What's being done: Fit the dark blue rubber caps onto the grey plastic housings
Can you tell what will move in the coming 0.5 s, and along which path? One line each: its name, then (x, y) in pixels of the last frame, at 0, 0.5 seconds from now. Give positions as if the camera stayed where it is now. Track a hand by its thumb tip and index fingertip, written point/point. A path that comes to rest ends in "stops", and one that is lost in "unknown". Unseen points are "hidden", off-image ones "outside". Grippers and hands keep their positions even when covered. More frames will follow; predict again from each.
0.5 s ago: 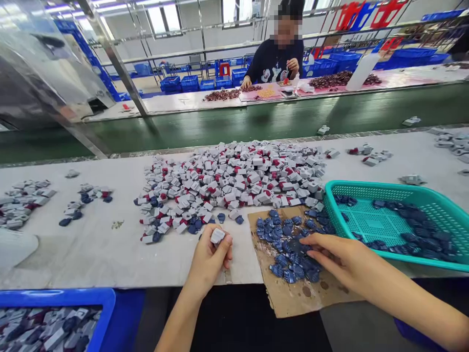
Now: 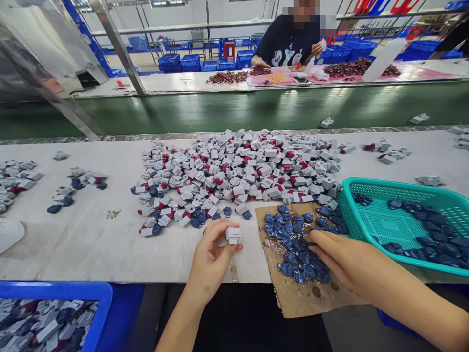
grey plastic housing: (233, 236) (262, 250)
dark blue rubber cap: (309, 238) (292, 243)
left hand: (241, 240)/(238, 229) (270, 255)/(265, 239)
right hand: (319, 249)/(309, 250) (293, 245)/(290, 242)

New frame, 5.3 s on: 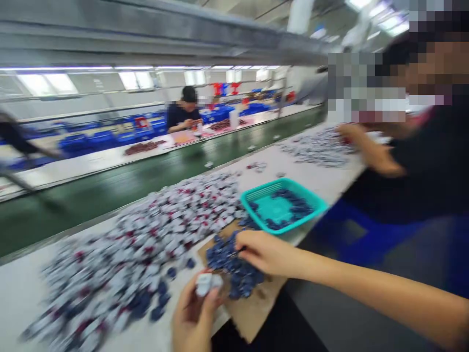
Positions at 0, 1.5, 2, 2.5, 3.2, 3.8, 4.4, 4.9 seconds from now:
grey plastic housing: (209, 165) (209, 165) (209, 165) (174, 164) (187, 269) (204, 278) (205, 279) (215, 276)
dark blue rubber cap: hidden hidden hidden hidden (260, 210) (239, 264) (238, 261) (220, 253)

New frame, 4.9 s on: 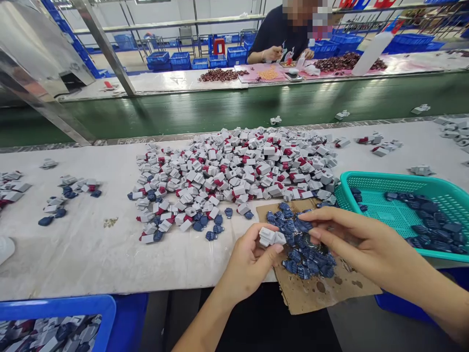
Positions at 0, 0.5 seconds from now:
dark blue rubber cap: (303, 226) (287, 238)
right hand: (311, 228)/(298, 221) (297, 239)/(285, 239)

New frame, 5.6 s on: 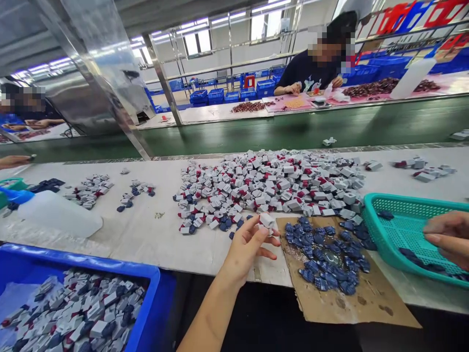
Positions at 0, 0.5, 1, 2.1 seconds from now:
grey plastic housing: (267, 223) (263, 230) (269, 235) (266, 229)
dark blue rubber cap: hidden (349, 265) (342, 257) (318, 243)
left hand: (274, 226)/(269, 217) (274, 232)/(263, 231) (265, 230)/(267, 236) (272, 232)/(270, 232)

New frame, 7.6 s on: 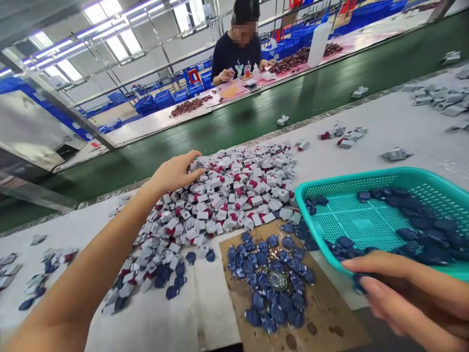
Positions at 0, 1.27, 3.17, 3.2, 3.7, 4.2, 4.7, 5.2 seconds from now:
grey plastic housing: (196, 163) (192, 315) hidden hidden hidden hidden hidden hidden
grey plastic housing: (283, 120) (283, 120) (283, 120) (283, 120) (211, 147) (201, 140) (210, 271) (253, 299)
dark blue rubber cap: hidden hidden hidden hidden hidden hidden (273, 281) (231, 346)
left hand: (204, 170)/(201, 160) (193, 329)/(203, 302) unknown

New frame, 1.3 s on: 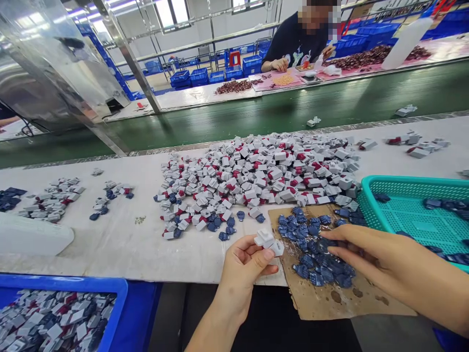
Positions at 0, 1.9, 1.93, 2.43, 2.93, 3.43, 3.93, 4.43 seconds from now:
grey plastic housing: (314, 121) (314, 121) (314, 121) (278, 114) (306, 99) (264, 231) (292, 266) (298, 274)
dark blue rubber cap: hidden hidden hidden hidden hidden (323, 247) (316, 267) (311, 284)

